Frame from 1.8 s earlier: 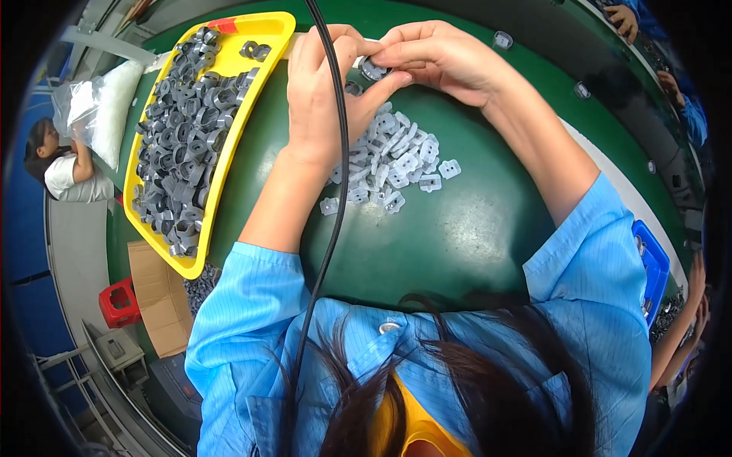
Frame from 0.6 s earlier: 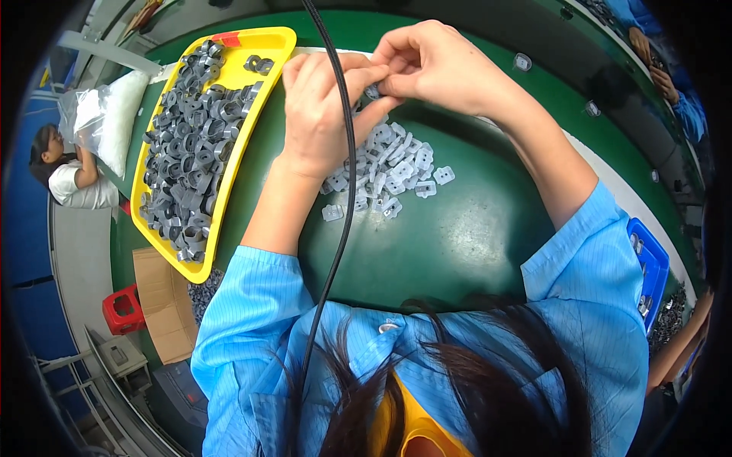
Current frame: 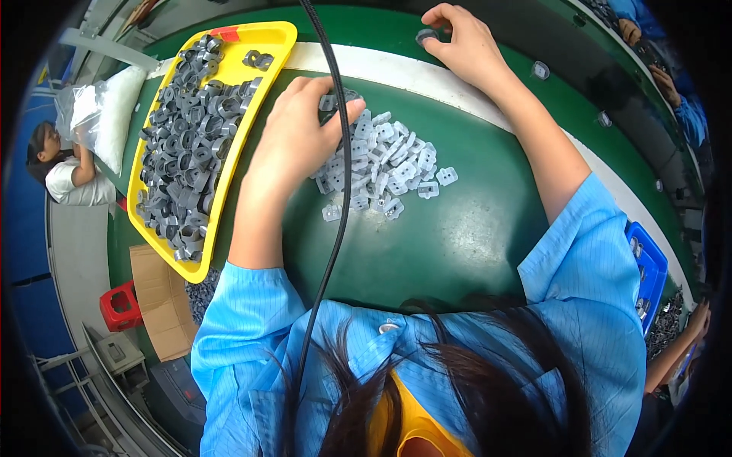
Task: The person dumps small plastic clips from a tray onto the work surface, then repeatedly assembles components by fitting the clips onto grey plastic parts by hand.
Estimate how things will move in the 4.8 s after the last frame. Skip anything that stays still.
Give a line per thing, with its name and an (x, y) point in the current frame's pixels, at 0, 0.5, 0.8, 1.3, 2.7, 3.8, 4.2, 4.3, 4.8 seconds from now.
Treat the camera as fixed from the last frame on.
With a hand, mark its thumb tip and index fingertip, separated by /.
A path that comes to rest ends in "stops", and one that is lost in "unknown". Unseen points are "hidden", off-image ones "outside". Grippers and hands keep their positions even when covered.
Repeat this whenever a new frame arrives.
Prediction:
grey plastic part with clip: (428, 37) (532, 76) stops
grey plastic part: (329, 105) (354, 100) (339, 82) (330, 70) (360, 52) (412, 97) (378, 56) (376, 48) (389, 72)
small translucent plastic clip: hidden hidden (387, 87) (380, 65) (360, 51) (371, 55) (375, 56) (374, 48) (389, 72)
left hand: (356, 105)/(333, 79) (358, 100)/(345, 81) (350, 83)/(341, 63) (340, 81)/(324, 59) (371, 64)/(346, 47) (415, 106)/(407, 73) (391, 71)/(366, 36) (384, 63)/(355, 39) (404, 90)/(390, 54)
right hand: (424, 33)/(427, 27) (436, 157)/(391, 103) (386, 73)/(372, 51) (386, 71)/(389, 62) (368, 50)/(372, 44) (413, 90)/(407, 77) (387, 46)/(370, 43) (391, 29)/(357, 35) (392, 72)/(371, 60)

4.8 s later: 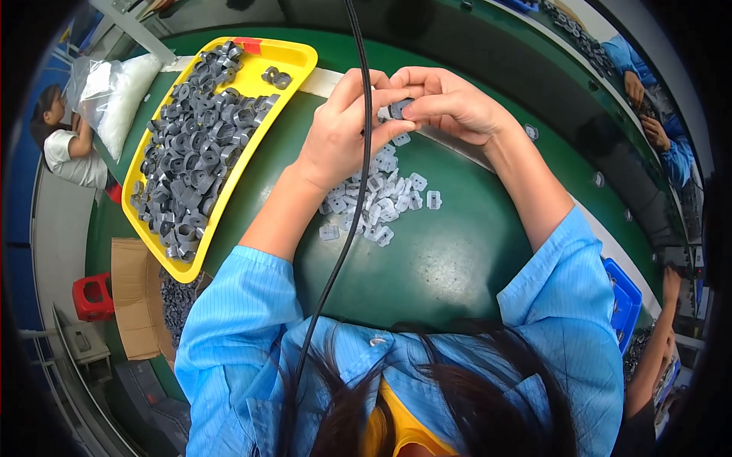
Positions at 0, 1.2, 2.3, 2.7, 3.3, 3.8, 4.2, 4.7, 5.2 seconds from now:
grey plastic part: (400, 110) hidden (565, 148) stops
grey plastic part: hidden (340, 86) (351, 104) (383, 97) (389, 105) (395, 99) (395, 105) (428, 83) (490, 97)
grey plastic part: hidden hidden hidden hidden hidden hidden (372, 112) (342, 94) (357, 90)
small translucent plastic clip: hidden (398, 112) (381, 97) (384, 92) (388, 100) (391, 103) (395, 106) (428, 81) (458, 77)
left hand: (410, 128)/(404, 94) (358, 98)/(348, 72) (384, 111)/(373, 78) (389, 104)/(371, 74) (393, 111)/(397, 80) (395, 114)/(397, 85) (396, 123)/(400, 90) (363, 100)/(351, 75) (370, 106)/(360, 82)
right hand: (403, 111)/(386, 96) (418, 99)/(409, 92) (392, 99)/(399, 94) (387, 90)/(389, 88) (394, 90)/(396, 88) (402, 101)/(400, 86) (403, 102)/(397, 93) (425, 81)/(420, 70) (412, 134)/(394, 125)

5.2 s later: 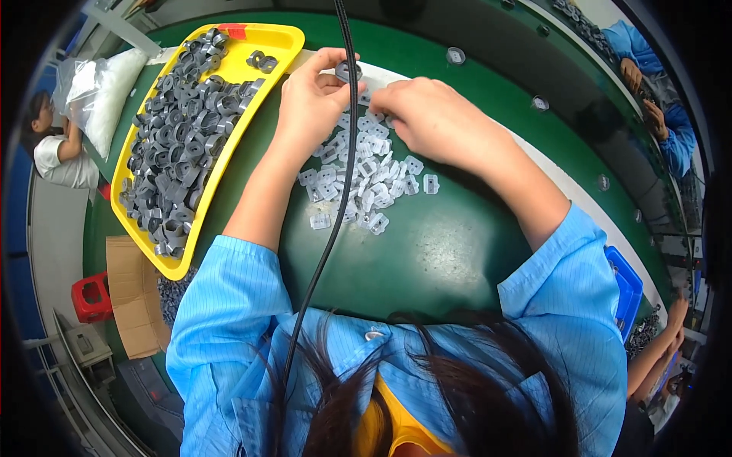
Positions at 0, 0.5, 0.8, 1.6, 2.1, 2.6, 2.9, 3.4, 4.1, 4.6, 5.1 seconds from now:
grey plastic part: (347, 71) (370, 75) (376, 69) (379, 79) (379, 77) (379, 77) (393, 96) (403, 81) hidden hidden hidden
grey plastic part: hidden hidden hidden hidden hidden hidden hidden hidden hidden (274, 53) (332, 65)
small translucent plastic clip: (366, 98) (373, 69) (380, 63) (379, 79) (380, 77) (380, 77) (394, 96) (405, 81) hidden hidden hidden
left hand: (362, 87)/(350, 62) (391, 88)/(368, 64) (363, 64)/(364, 50) (369, 63)/(376, 60) (391, 93)/(375, 60) (391, 89)/(374, 61) (399, 111)/(395, 78) (414, 99)/(403, 58) (237, 51)/(224, 34) (290, 62)/(279, 38) (350, 76)/(330, 54)
right hand: (407, 116)/(387, 106) (382, 62)/(383, 61) (392, 56)/(381, 57) (384, 71)/(379, 69) (389, 74)/(391, 69) (387, 66)/(385, 66) (401, 93)/(396, 88) (405, 81)/(386, 66) (418, 54)/(418, 40) (376, 98)/(360, 89) (386, 94)/(398, 89)

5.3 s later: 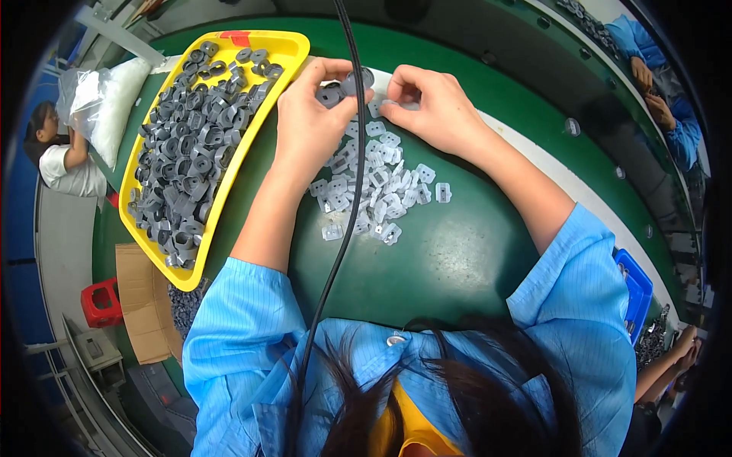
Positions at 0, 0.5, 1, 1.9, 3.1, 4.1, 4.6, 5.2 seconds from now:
grey plastic part: (358, 81) (366, 88) (399, 79) (371, 81) (389, 94) (387, 98) (433, 57) (523, 88)
grey plastic part: hidden hidden hidden hidden hidden hidden (348, 91) (364, 76)
grey plastic part: (329, 95) (331, 90) (332, 86) (331, 86) (366, 110) (345, 113) (287, 80) (316, 79)
small translucent plastic clip: (377, 107) (369, 78) (385, 61) (378, 74) (386, 90) (384, 93) (430, 54) (471, 56)
left hand: (365, 95)/(349, 69) (364, 88)/(363, 59) (369, 89)/(354, 77) (378, 95)/(355, 69) (394, 107)/(384, 74) (396, 112)/(391, 73) (325, 78)/(308, 53) (358, 72)/(352, 69)
right hand: (385, 108)/(396, 100) (375, 78)/(370, 79) (396, 61)/(392, 60) (388, 67)/(381, 72) (385, 91)/(377, 89) (397, 91)/(382, 79) (436, 54)/(432, 51) (423, 113)/(415, 100)

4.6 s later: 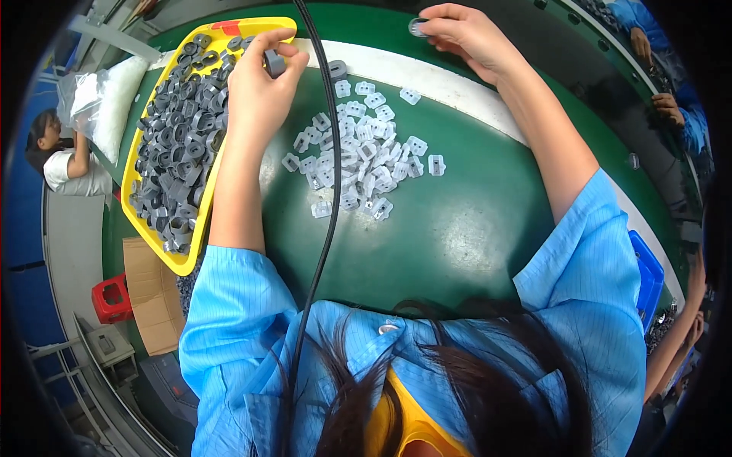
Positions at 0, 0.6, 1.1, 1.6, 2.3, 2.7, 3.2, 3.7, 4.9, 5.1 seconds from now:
grey plastic part: (419, 27) (599, 118) stops
grey plastic part: (336, 70) (351, 53) (358, 55) (385, 78) (402, 37) (506, 65) stops
grey plastic part: (274, 63) (301, 59) (319, 66) (335, 67) (340, 52) (319, 43) (350, 43) (363, 43) (374, 54) (387, 73)
grey plastic part: hidden (321, 91) (336, 94) (351, 102) hidden hidden (330, 73) (352, 71) (361, 79) (366, 92)
grey plastic part: hidden hidden hidden hidden hidden hidden (320, 92) (338, 91) (345, 103) (346, 109)
small translucent plastic clip: (419, 27) (462, 27) hidden hidden hidden hidden hidden hidden hidden hidden
small translucent plastic clip: (409, 95) (411, 94) (364, 55) (386, 76) (402, 36) hidden hidden hidden hidden hidden
small translucent plastic clip: hidden hidden hidden hidden hidden hidden (372, 58) (366, 43) (373, 54) (386, 73)
left hand: (312, 58)/(295, 35) (343, 48)/(339, 47) (346, 47)/(365, 53) (378, 56)/(377, 62) (365, 61)/(352, 38) (332, 52)/(332, 47) (324, 42)/(345, 43) (338, 43)/(362, 41) (356, 48)/(372, 59) (368, 56)/(379, 69)
right hand: (424, 26)/(421, 25) (416, 87)/(407, 75) (373, 58)/(382, 52) (386, 64)/(383, 61) (401, 30)/(394, 23) (428, 27)/(430, 11) (382, 65)/(382, 61) (374, 43)/(371, 39) (379, 51)/(381, 46) (385, 63)/(381, 63)

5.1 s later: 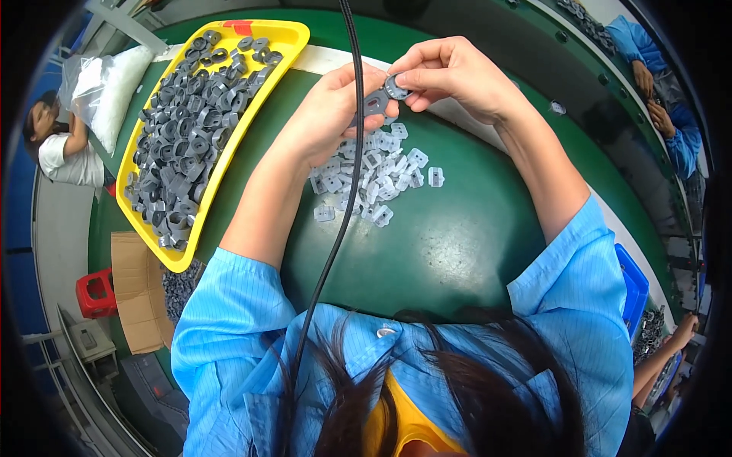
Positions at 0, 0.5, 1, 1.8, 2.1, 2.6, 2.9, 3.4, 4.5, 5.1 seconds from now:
grey plastic part: (396, 87) (379, 74) (441, 58) hidden hidden (532, 106) stops
grey plastic part: (375, 103) (357, 91) (328, 73) (376, 78) (375, 76) (380, 78) (392, 87) (387, 88) (454, 60) hidden
grey plastic part: (355, 118) (341, 109) hidden hidden hidden hidden hidden hidden (359, 67) (383, 68)
small translucent plastic clip: (396, 87) (386, 71) (441, 57) hidden hidden hidden hidden hidden hidden hidden
small translucent plastic clip: hidden hidden hidden (379, 74) (375, 76) (380, 78) (392, 87) (387, 88) (454, 60) hidden
left hand: (381, 69)/(389, 83) (366, 63)/(381, 76) (350, 73)/(338, 59) (386, 93)/(371, 60) (395, 90)/(372, 62) (397, 93)/(378, 63) (400, 98)/(394, 67) (392, 102)/(396, 70) (367, 78)/(356, 60) (397, 84)/(376, 59)
right hand: (396, 77)/(392, 77) (396, 85)/(387, 70) (440, 57)/(441, 49) (390, 71)/(396, 68) (386, 79)/(396, 71) (393, 77)/(395, 68) (393, 80)/(393, 78) (400, 88)/(397, 79) (386, 118)/(387, 108) (392, 65)/(396, 61)

